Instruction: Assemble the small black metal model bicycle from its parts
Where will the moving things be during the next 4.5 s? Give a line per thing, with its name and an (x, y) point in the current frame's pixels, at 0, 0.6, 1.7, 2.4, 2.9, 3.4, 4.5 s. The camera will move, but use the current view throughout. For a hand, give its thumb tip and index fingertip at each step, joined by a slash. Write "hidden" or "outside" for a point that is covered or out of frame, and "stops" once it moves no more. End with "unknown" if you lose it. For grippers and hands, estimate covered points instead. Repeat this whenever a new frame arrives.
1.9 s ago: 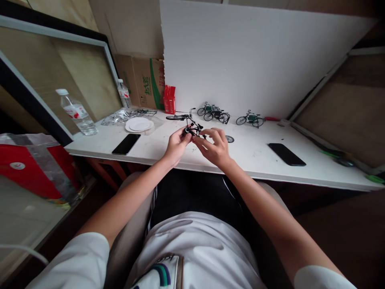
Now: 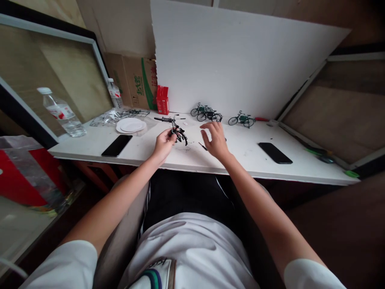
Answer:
black model bicycle frame: (175, 128) (173, 128) (169, 133) stops
small black spoked wheel: (221, 139) (221, 139) (221, 139) (221, 139) (223, 138) (223, 149) (223, 149)
left hand: (179, 133)/(177, 128) (174, 138)/(175, 131) (162, 142)/(167, 139) stops
right hand: (203, 132)/(199, 129) (215, 147)/(211, 146) (228, 148)/(227, 146) (219, 141)/(222, 142) (227, 135)/(227, 140) (228, 143)/(225, 143) (227, 147)/(223, 147)

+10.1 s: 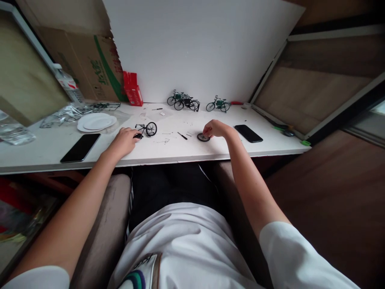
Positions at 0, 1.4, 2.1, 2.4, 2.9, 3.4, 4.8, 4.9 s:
black model bicycle frame: (144, 129) (143, 130) (144, 130) (143, 131) (143, 131) (124, 131) stops
small black spoked wheel: (203, 137) (203, 134) (203, 134) (203, 136) (203, 137) (184, 131) (168, 136) (168, 135)
left hand: (139, 138)/(141, 134) (139, 138)/(142, 134) (139, 139)/(138, 126) (139, 140)/(140, 132) (142, 138)/(140, 127) (167, 136)/(164, 125) (170, 142)/(178, 132) (169, 141)/(177, 132)

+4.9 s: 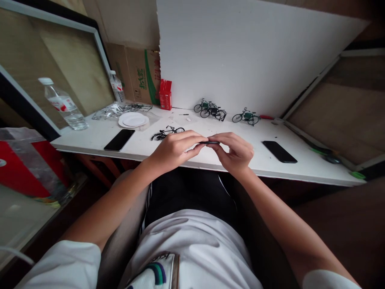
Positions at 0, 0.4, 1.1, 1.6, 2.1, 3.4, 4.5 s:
black model bicycle frame: (167, 132) (167, 132) (170, 133) (172, 131) (189, 128) (201, 129) (191, 125)
small black spoked wheel: (209, 143) (205, 140) (206, 142) (205, 147) (201, 141) (206, 146) (205, 151)
left hand: (203, 148)/(212, 140) (203, 145)/(208, 139) (163, 139)/(167, 134) (165, 137)/(165, 136) (191, 134)/(188, 136) (199, 136)/(200, 133) (194, 135)/(190, 129)
right hand: (208, 146)/(210, 141) (207, 143)/(207, 140) (207, 142)/(211, 134) (205, 144)/(206, 139) (197, 146)/(195, 138) (199, 147)/(198, 146) (212, 137)/(210, 139)

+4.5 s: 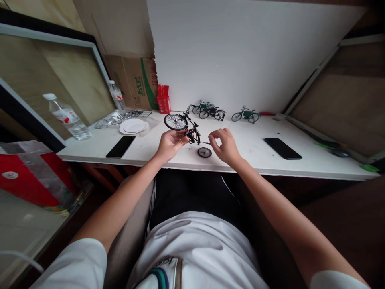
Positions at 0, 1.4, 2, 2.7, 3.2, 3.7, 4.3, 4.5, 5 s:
small black spoked wheel: (205, 153) (199, 140) (201, 138) (203, 139) (206, 138) (207, 136) (205, 137) stops
left hand: (191, 137)/(187, 132) (193, 134)/(188, 133) (193, 135)/(190, 135) (197, 138)/(192, 139) (197, 138)/(191, 139) (199, 139)/(191, 139) (198, 138)/(190, 139) stops
right hand: (210, 138)/(209, 141) (202, 144)/(198, 138) (200, 146)/(199, 140) (203, 143)/(201, 138) (203, 143)/(217, 129) (206, 141)/(215, 129) (206, 142)/(211, 128) (206, 142)/(203, 134) (205, 142)/(201, 134)

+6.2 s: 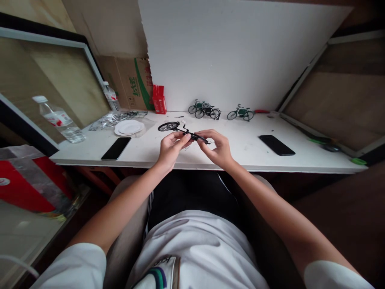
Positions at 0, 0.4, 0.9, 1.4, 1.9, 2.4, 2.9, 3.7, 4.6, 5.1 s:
black model bicycle frame: (183, 131) (184, 131) (185, 129) (183, 130) (185, 132) (178, 132) (168, 132) (173, 133) (190, 147) (192, 145)
small black spoked wheel: (200, 138) (199, 138) (198, 138) (193, 139) (195, 140) (187, 139) (176, 137) (181, 142) (190, 153) (192, 147)
left hand: (192, 135)/(186, 135) (191, 134)/(187, 134) (190, 135)/(188, 132) (187, 136)/(184, 133) (188, 139)/(186, 133) (184, 136)/(179, 133) (173, 135)/(169, 131) (178, 139)/(175, 131) (191, 149)/(192, 144) (191, 145)/(187, 142)
right hand: (199, 141)/(197, 138) (198, 142)/(195, 137) (197, 147)/(203, 123) (192, 151)/(199, 124) (193, 150)/(196, 128) (197, 145)/(197, 131) (215, 138)/(210, 137) (214, 140)/(213, 142) (195, 143)/(187, 144) (199, 141)/(191, 143)

